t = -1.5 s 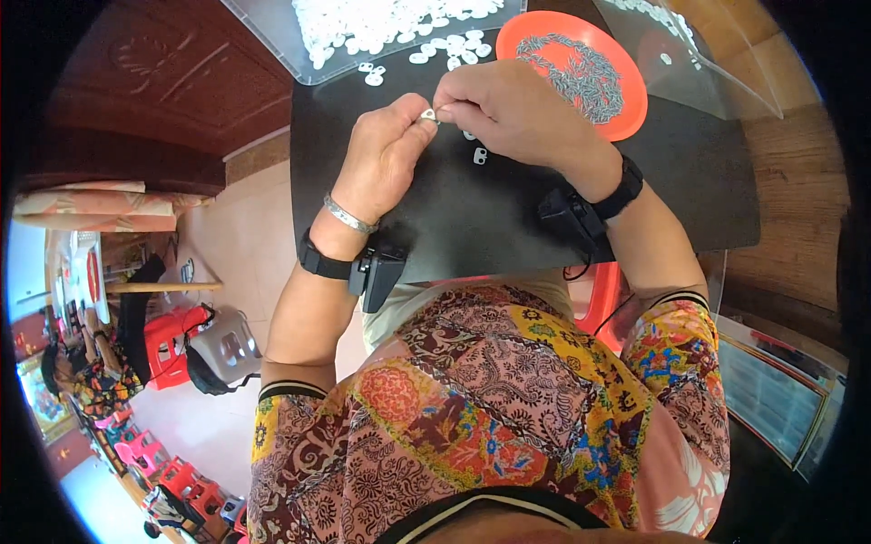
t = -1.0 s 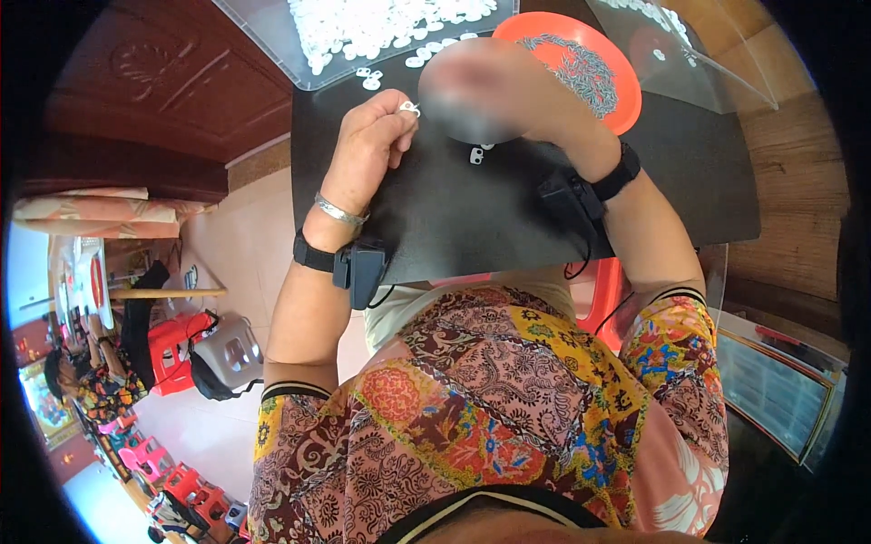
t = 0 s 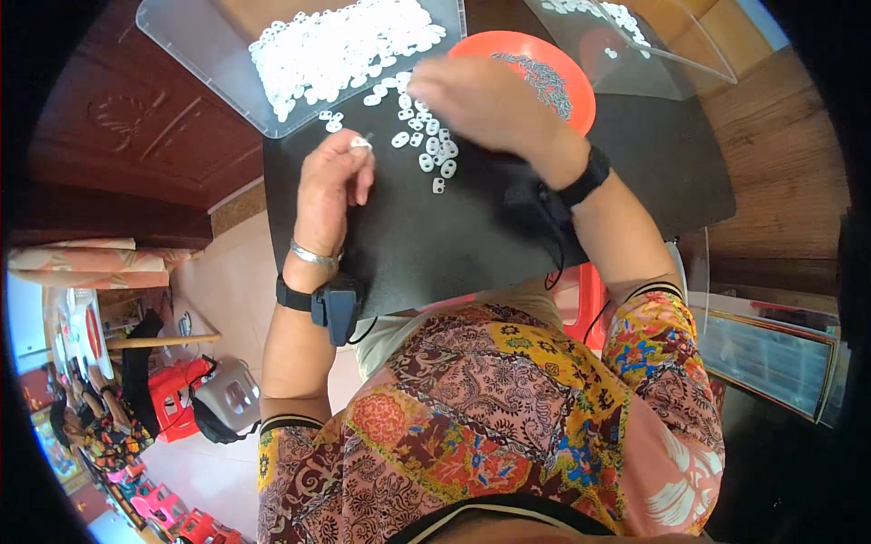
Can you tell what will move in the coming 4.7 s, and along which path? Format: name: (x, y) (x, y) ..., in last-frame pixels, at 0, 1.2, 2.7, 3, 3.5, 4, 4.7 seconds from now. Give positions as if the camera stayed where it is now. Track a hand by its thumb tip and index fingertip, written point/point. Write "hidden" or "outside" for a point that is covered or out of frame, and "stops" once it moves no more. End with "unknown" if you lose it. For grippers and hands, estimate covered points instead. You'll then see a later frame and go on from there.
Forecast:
small white plastic cord-lock insert: (359, 143) (339, 135) (356, 136) (351, 136) (348, 135) (368, 141) hidden
small metal spring: hidden hidden hidden hidden (351, 125) (374, 134) hidden
left hand: (360, 146)/(368, 159) (340, 138)/(347, 148) (353, 139)/(366, 150) (348, 137)/(363, 148) (347, 138)/(362, 148) (369, 145)/(376, 159) unknown
right hand: (420, 102)/(424, 98) (401, 146)/(406, 138) (384, 133)/(364, 126) (383, 143)/(358, 127) (389, 124)/(368, 118) stops

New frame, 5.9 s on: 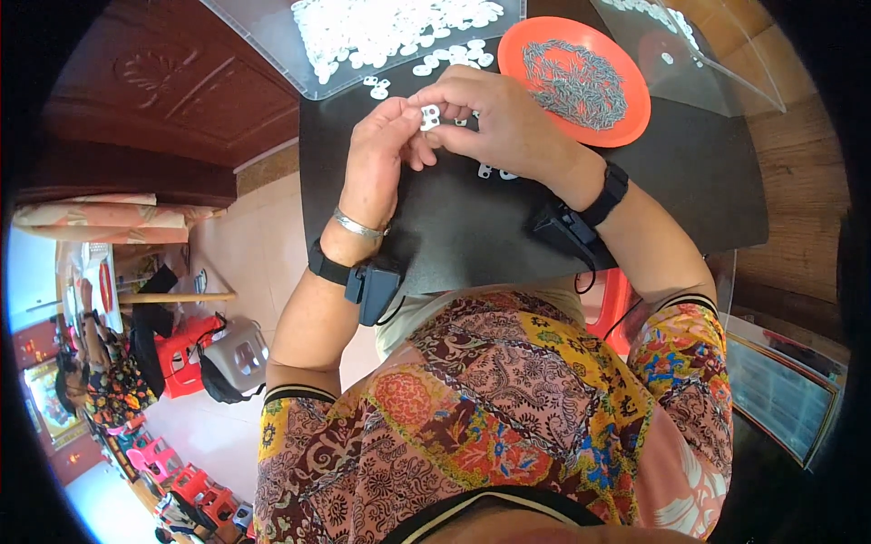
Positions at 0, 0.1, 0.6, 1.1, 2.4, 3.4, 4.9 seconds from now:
small white plastic cord-lock insert: (429, 124) (430, 126) (430, 125) (420, 133) (378, 88) (416, 110) (419, 117)
white oval plastic cord-lock shell: (430, 112) (431, 114) (433, 120) (425, 131) hidden (423, 107) (423, 116)
left hand: (414, 110)/(430, 123) (414, 110)/(429, 122) (414, 114)/(435, 127) (405, 120)/(427, 132) (362, 88)/(379, 91) (404, 106)/(416, 118) (407, 108)/(424, 123)
right hand: (438, 134)/(420, 105) (435, 135)/(417, 104) (434, 133)/(423, 109) (424, 142)/(423, 134) (429, 65)/(432, 58) (429, 117)/(427, 102) (429, 123)/(433, 111)

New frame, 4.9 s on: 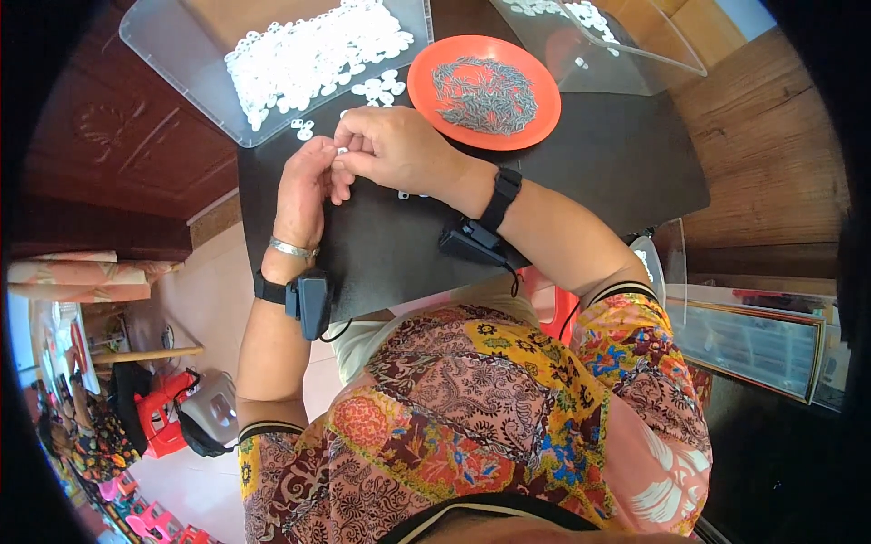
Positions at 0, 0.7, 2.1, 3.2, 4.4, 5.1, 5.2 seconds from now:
right hand: (348, 155)/(350, 143) (344, 159)/(350, 145) (348, 157)/(349, 134) (346, 153)/(335, 135) (347, 148)/(345, 132) stops

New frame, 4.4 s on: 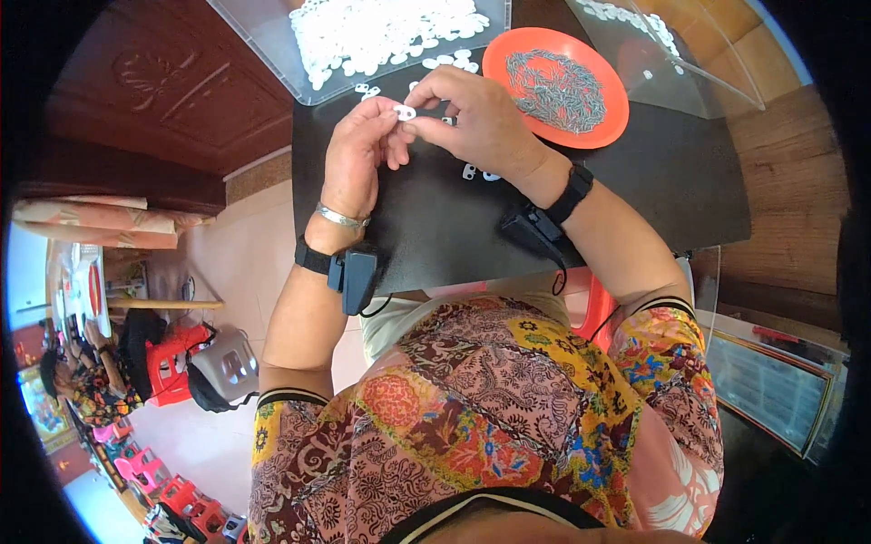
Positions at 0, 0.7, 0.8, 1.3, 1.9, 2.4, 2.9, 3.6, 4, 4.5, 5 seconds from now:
small white plastic cord-lock insert: (400, 110) (398, 115) (400, 114) (374, 102) (379, 95) (388, 107) (399, 111) (411, 114) (391, 108) (389, 101) hidden
white oval plastic cord-lock shell: (407, 113) (402, 115) (402, 115) (415, 90) stops
left hand: (390, 109)/(405, 116) (391, 109)/(401, 121) (393, 110)/(403, 124) (369, 103)/(382, 114) (376, 94)/(385, 107) (385, 105)/(392, 121) (397, 111)/(405, 126) (409, 114)/(418, 128) (389, 109)/(398, 121) (387, 101)/(397, 116) unknown
right hand: (417, 118)/(416, 102) (413, 126)/(413, 101) (414, 124)/(413, 102) (433, 87)/(429, 75) (554, 69)/(550, 67) (547, 56)/(553, 50) (468, 53)/(487, 61) (431, 105)/(431, 109) (492, 37)/(501, 40) (568, 58)/(579, 59) (466, 111)/(457, 107)

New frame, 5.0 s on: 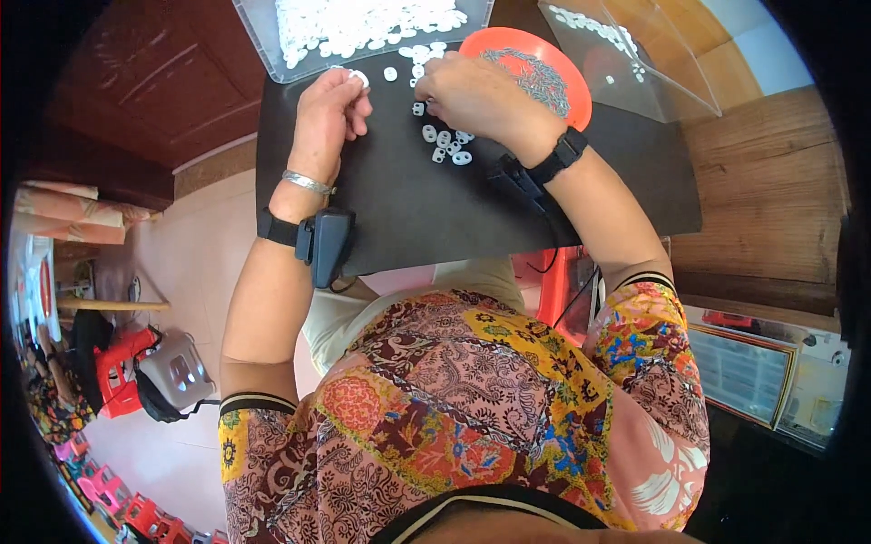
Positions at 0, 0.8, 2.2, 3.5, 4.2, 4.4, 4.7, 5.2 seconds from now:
small white plastic cord-lock insert: hidden hidden (375, 95) (383, 94) (390, 99) stops
small metal spring: hidden hidden hidden (485, 37) (407, 93) (401, 94) (402, 94) (396, 98)
right hand: (436, 99)/(428, 96) (436, 87)/(434, 84) (498, 95)/(497, 89) (489, 37)/(489, 43) (417, 88)/(418, 94) (411, 93)/(411, 100) (411, 88)/(412, 99) (407, 96)/(414, 101)

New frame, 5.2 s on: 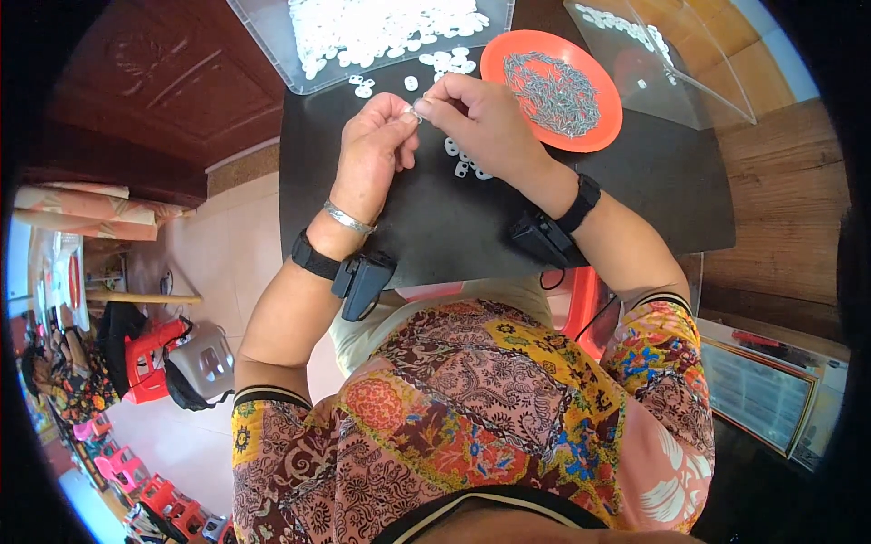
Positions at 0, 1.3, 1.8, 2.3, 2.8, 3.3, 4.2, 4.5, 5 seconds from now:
small white plastic cord-lock insert: (411, 113) (362, 86) (386, 96) (373, 94) (385, 97) (386, 100) (384, 98) (388, 98) (396, 102)
white oval plastic cord-lock shell: (411, 83) (425, 81) (414, 103) (439, 81) (404, 103) (413, 88) (395, 99) (409, 99) (413, 89)
small metal spring: (415, 107) hidden (392, 88) (379, 86) (389, 89) (391, 92) (392, 90) (392, 89) (401, 95)
left hand: (412, 112)/(415, 122) (357, 86)/(361, 95) (380, 94)/(389, 100) (367, 95)/(376, 101) (373, 97)/(387, 100) (374, 98)/(386, 103) (375, 97)/(387, 103) (378, 95)/(389, 101) (389, 102)/(395, 110)
right hand: (426, 106)/(434, 110) (412, 72)/(411, 72) (420, 91)/(411, 90) (442, 76)/(442, 68) (416, 102)/(412, 99) (426, 87)/(407, 77) (407, 103)/(403, 95) (410, 103)/(405, 92) (423, 89)/(414, 79)

